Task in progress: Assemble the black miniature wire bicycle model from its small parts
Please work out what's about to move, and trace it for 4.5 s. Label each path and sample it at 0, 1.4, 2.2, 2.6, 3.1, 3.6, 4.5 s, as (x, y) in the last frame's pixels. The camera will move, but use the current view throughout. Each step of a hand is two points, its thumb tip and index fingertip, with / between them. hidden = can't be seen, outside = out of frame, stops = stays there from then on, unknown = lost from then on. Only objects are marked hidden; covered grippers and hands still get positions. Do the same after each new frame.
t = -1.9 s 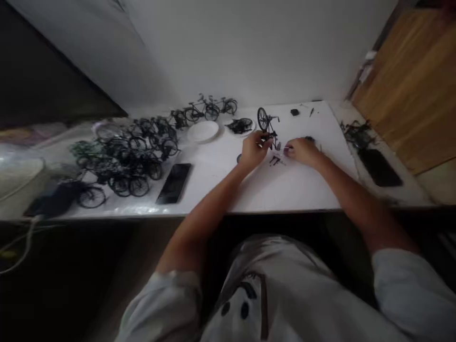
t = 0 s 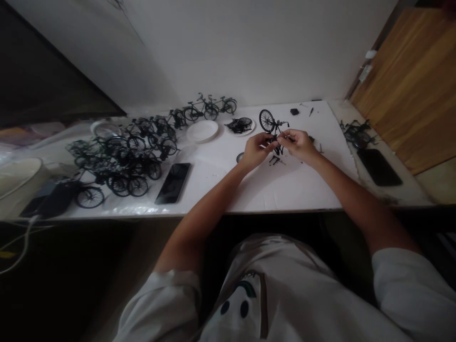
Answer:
left hand: (281, 143)/(273, 140) (280, 144)/(275, 141) (281, 145)/(274, 143) (282, 144)/(274, 143) (281, 143)/(274, 143) (282, 144)/(274, 144) (273, 131)/(267, 135)

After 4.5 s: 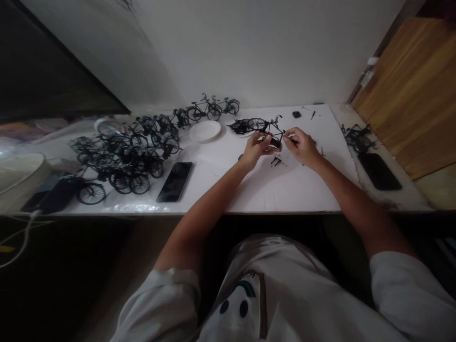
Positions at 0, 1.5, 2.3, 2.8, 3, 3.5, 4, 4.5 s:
black miniature bicycle model: (269, 133) (267, 132) (270, 131) (275, 131) stops
left hand: (275, 133)/(270, 137) (275, 132)/(266, 137) (275, 136)/(271, 136) (281, 142)/(274, 140) (282, 144)/(277, 141) (282, 145)/(278, 141) (283, 146)/(279, 142) (280, 142)/(277, 139)

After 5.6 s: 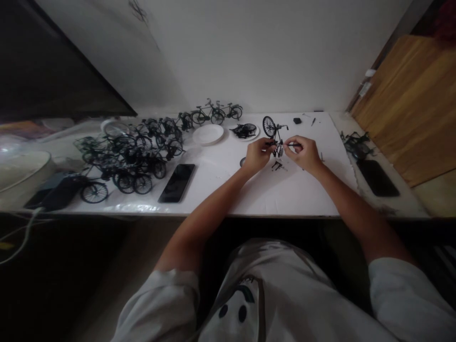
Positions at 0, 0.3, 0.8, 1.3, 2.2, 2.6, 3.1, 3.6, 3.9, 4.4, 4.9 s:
left hand: (275, 146)/(274, 143) (274, 147)/(274, 143) (274, 148)/(274, 144) (271, 147)/(272, 143) (265, 145)/(267, 141) (265, 145)/(267, 142) (263, 145)/(266, 142) (264, 146)/(268, 142) (263, 146)/(267, 141) (265, 146)/(269, 142) (274, 145)/(273, 139)
right hand: (284, 147)/(285, 147) (283, 148)/(283, 147) (282, 143)/(290, 155) (282, 145)/(286, 148) (276, 148)/(277, 155) (277, 143)/(278, 154) (275, 148)/(274, 155) (276, 144)/(278, 154) (275, 150)/(275, 154) (278, 141)/(276, 155) (283, 139)/(282, 142)

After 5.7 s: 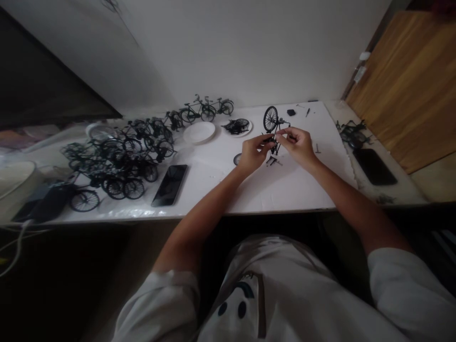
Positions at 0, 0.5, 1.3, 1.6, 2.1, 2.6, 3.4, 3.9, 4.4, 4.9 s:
left hand: (274, 143)/(274, 136) (270, 138)/(269, 132) (269, 140)/(269, 136) (269, 140)/(269, 137) (270, 140)/(268, 138) (268, 136)/(265, 132) stops
right hand: (275, 135)/(277, 135) (273, 141)/(273, 136) (272, 142)/(273, 139) (271, 143)/(273, 139) (269, 143)/(272, 139) (278, 134)/(283, 135) (275, 139)/(273, 138) stops

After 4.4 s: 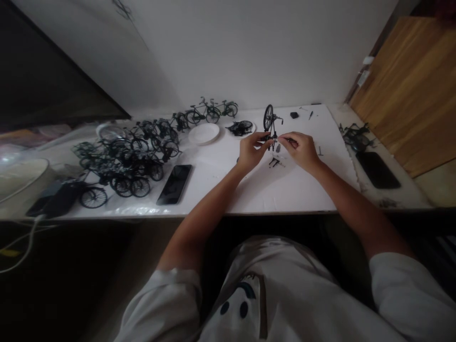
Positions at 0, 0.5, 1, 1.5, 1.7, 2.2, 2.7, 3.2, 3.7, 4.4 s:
right hand: (277, 139)/(279, 142) (278, 139)/(284, 141) (283, 135)/(288, 148) (279, 141)/(284, 142) (281, 138)/(287, 146) (277, 143)/(278, 147) (272, 143)/(279, 161) (282, 135)/(282, 148) (282, 135)/(280, 135) (279, 140)/(278, 140)

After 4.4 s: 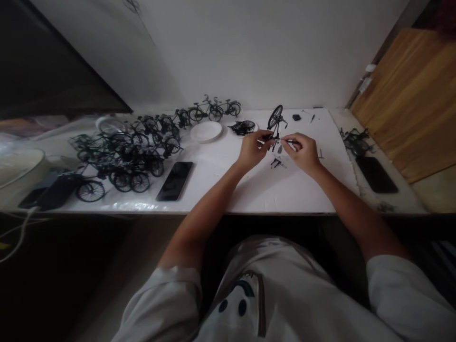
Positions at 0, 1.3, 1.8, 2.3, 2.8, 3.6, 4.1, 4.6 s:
right hand: (282, 141)/(280, 141) (278, 144)/(279, 145) (278, 143)/(282, 149) (281, 141)/(286, 145) (281, 142)/(290, 148) (279, 142)/(287, 147) (285, 137)/(287, 152) (276, 147)/(280, 138)

